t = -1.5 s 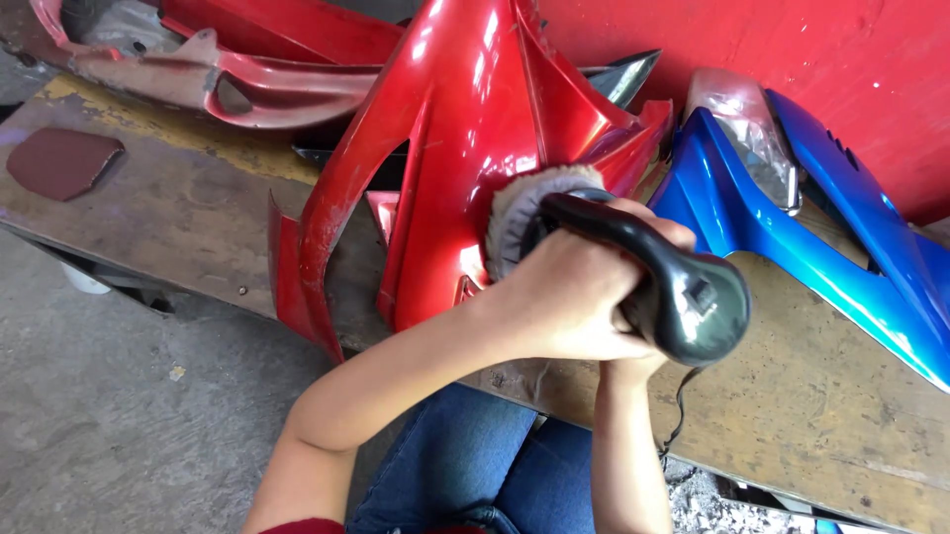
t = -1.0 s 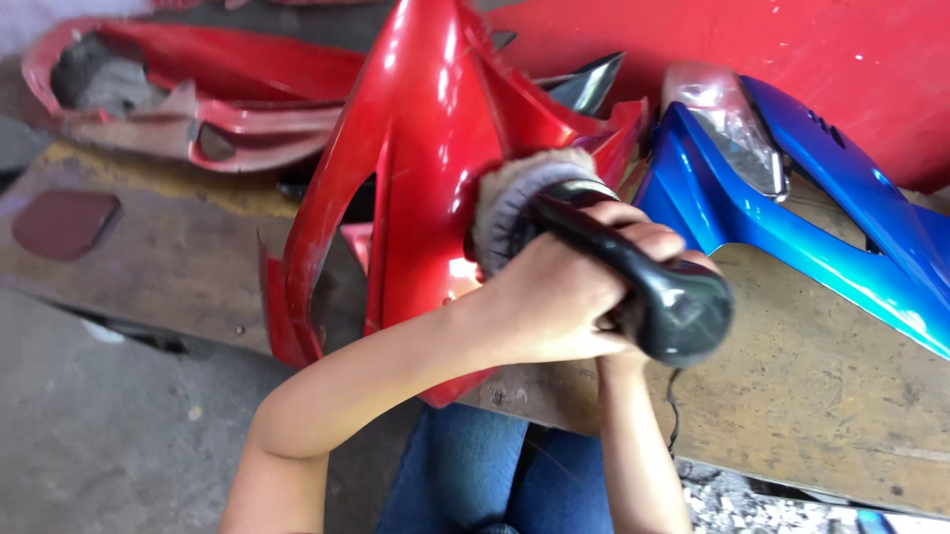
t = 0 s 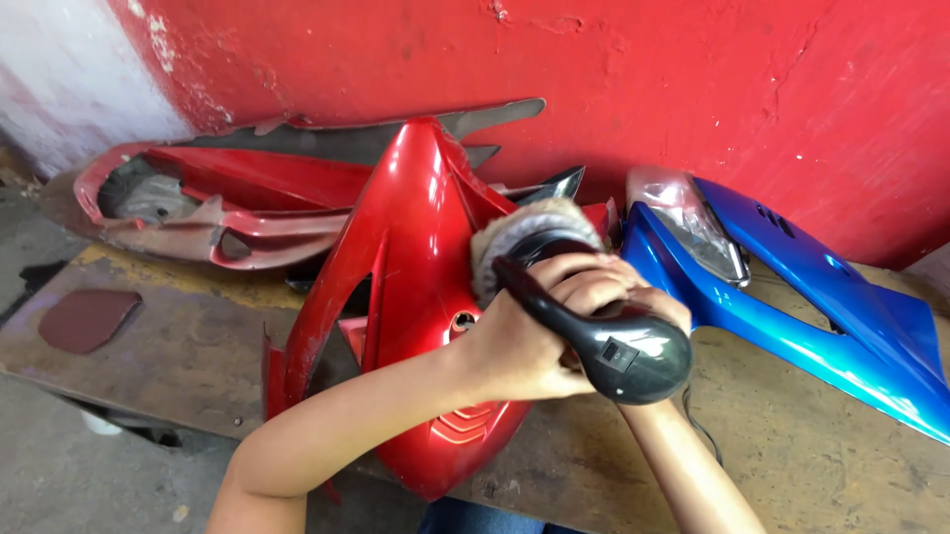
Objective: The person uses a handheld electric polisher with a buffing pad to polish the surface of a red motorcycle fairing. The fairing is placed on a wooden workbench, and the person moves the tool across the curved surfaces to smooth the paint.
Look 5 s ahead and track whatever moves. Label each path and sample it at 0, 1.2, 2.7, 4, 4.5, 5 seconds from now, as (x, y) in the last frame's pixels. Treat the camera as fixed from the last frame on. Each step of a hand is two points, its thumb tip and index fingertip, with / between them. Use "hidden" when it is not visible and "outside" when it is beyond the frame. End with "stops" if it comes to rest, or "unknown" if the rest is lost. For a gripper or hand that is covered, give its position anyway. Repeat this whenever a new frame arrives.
black electric polisher with buffing pad: (582, 300) (562, 218) (583, 164) (632, 286) (619, 311) (587, 349)
left hand: (616, 375)/(629, 292) (580, 291)/(608, 191) (610, 222)/(619, 131) (635, 350)/(657, 276) (627, 381)/(646, 303) (599, 422)/(614, 338)
right hand: (606, 301)/(610, 307) (546, 241)/(578, 204) (565, 184)/(598, 151) (612, 286)/(651, 257) (598, 315)/(627, 291) (557, 356)/(627, 327)

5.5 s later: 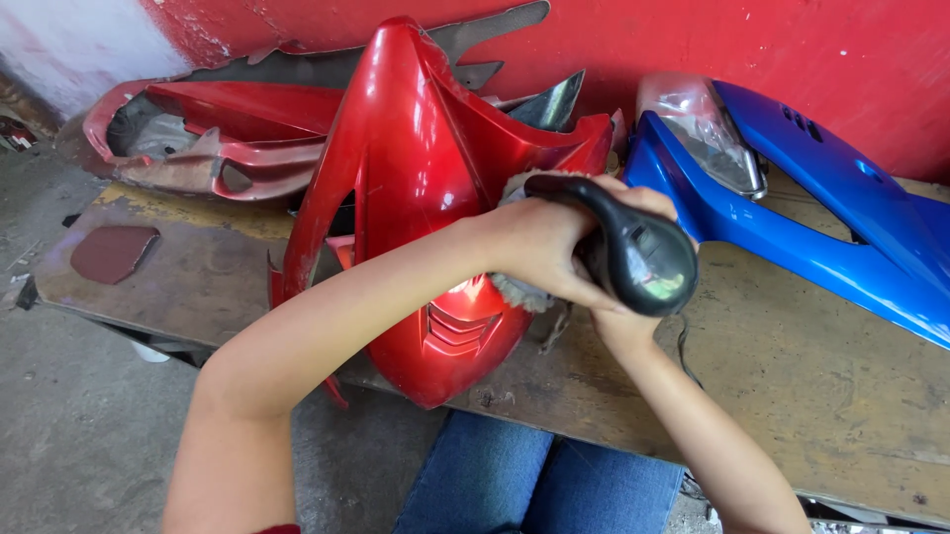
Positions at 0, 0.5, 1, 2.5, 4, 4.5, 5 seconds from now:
black electric polisher with buffing pad: (597, 243) (612, 252) (638, 224) (662, 95) (628, 244) (622, 253) (612, 252)
left hand: (611, 312)/(639, 217) (630, 317)/(655, 246) (652, 279)/(670, 205) (680, 132)/(712, 42) (641, 303)/(695, 223) (629, 313)/(684, 237) (622, 314)/(675, 226)
right hand: (591, 241)/(609, 211) (600, 256)/(633, 219) (616, 242)/(654, 215) (645, 97)/(677, 72) (600, 276)/(629, 251) (605, 277)/(633, 249) (601, 276)/(628, 243)

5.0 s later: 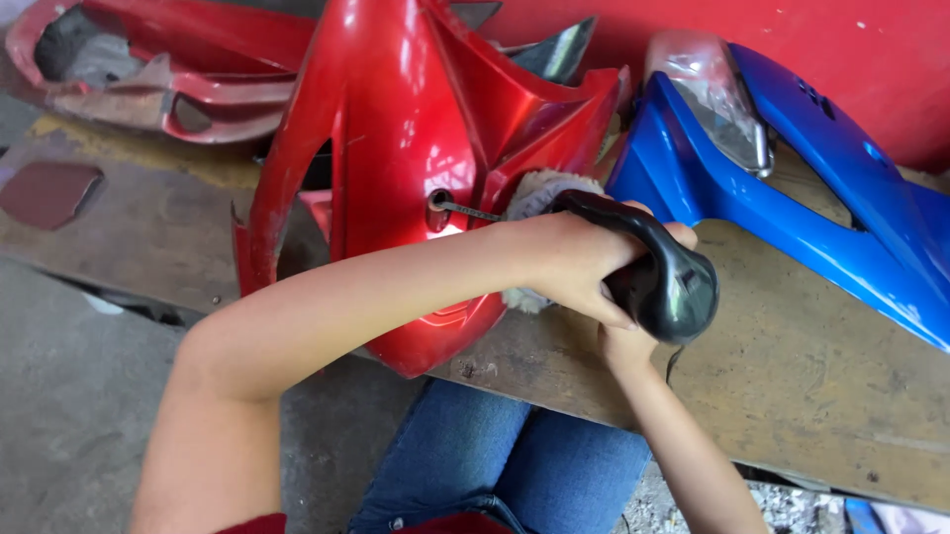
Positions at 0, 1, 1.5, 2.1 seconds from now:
black electric polisher with buffing pad: (615, 257) (582, 278) (581, 274) (594, 278)
left hand: (623, 331)/(695, 237) (583, 350)/(658, 273) (586, 345)/(651, 279) (604, 350)/(663, 289)
right hand: (598, 279)/(631, 244) (589, 285)/(622, 257) (583, 293)/(619, 262) (603, 306)/(627, 266)

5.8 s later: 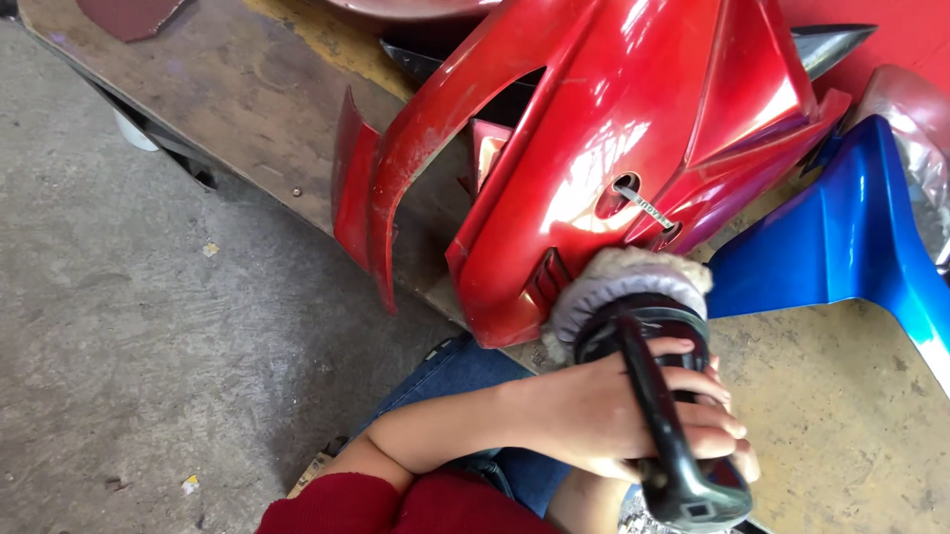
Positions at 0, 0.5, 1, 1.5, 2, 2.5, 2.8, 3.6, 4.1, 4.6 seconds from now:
black electric polisher with buffing pad: (650, 383) (614, 371) (589, 379) (540, 384) (497, 375) (475, 345) (507, 334) (464, 348) (561, 327) (560, 251)
left hand: (663, 478)/(729, 459) (652, 455)/(692, 446) (615, 470)/(648, 454) (539, 482)/(556, 460) (513, 456)/(500, 442) (525, 449)/(493, 379) (528, 434)/(521, 352) (463, 400)/(449, 360) (616, 452)/(576, 336) (632, 405)/(550, 217)

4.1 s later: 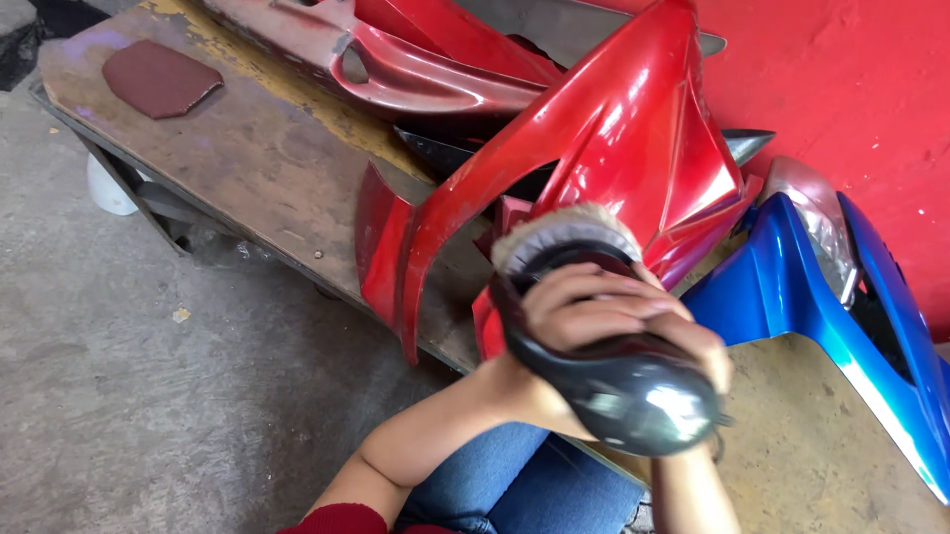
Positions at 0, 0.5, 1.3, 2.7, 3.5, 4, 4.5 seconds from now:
black electric polisher with buffing pad: (601, 329) (600, 278) (594, 217) (590, 188) (640, 163) (685, 143) (697, 106)
left hand: (653, 399)/(633, 319) (665, 358)/(636, 249) (650, 309)/(634, 178) (633, 276)/(624, 140) (672, 240)/(673, 108) (706, 219)/(716, 82) (734, 194)/(735, 47)
right hand: (626, 339)/(639, 326) (616, 286)/(636, 272) (586, 235)/(625, 200) (570, 215)/(630, 155) (602, 189)/(683, 118) (629, 166)/(726, 101) (643, 126)/(743, 62)

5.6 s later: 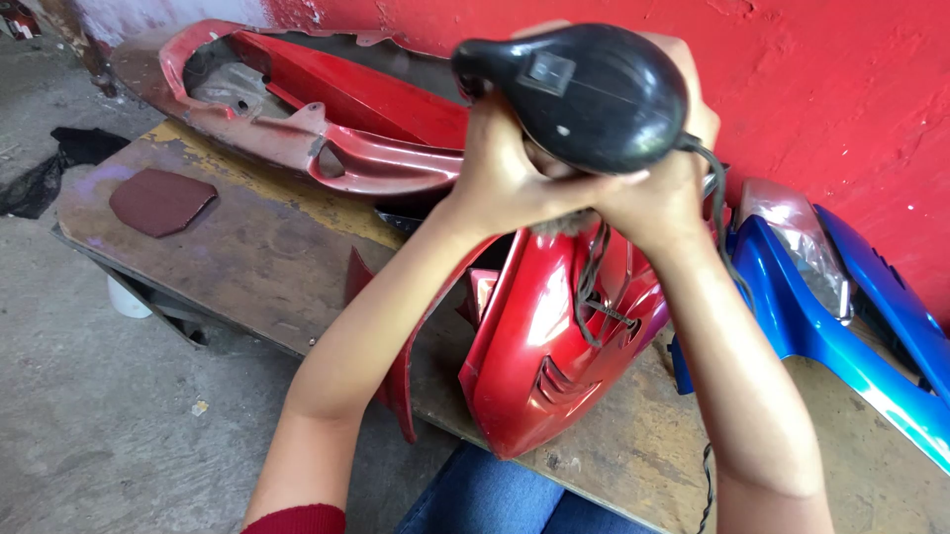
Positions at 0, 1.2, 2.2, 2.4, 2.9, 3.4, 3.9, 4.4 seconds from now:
black electric polisher with buffing pad: (573, 119) (638, 78) (731, 61) (775, 65) (815, 103) (845, 151) (837, 197) (833, 211)
left hand: (621, 191)/(589, 102) (699, 136)/(678, 59) (769, 131)/(766, 21) (795, 136)/(793, 21) (811, 171)/(835, 56) (829, 230)/(885, 87) (819, 267)/(876, 151) (816, 285)/(866, 180)
right hand: (546, 135)/(604, 74) (618, 100)/(690, 27) (695, 80)/(787, 14) (716, 87)/(781, 44) (763, 113)/(815, 83) (774, 170)/(892, 133) (773, 208)/(880, 180) (776, 223)/(882, 200)

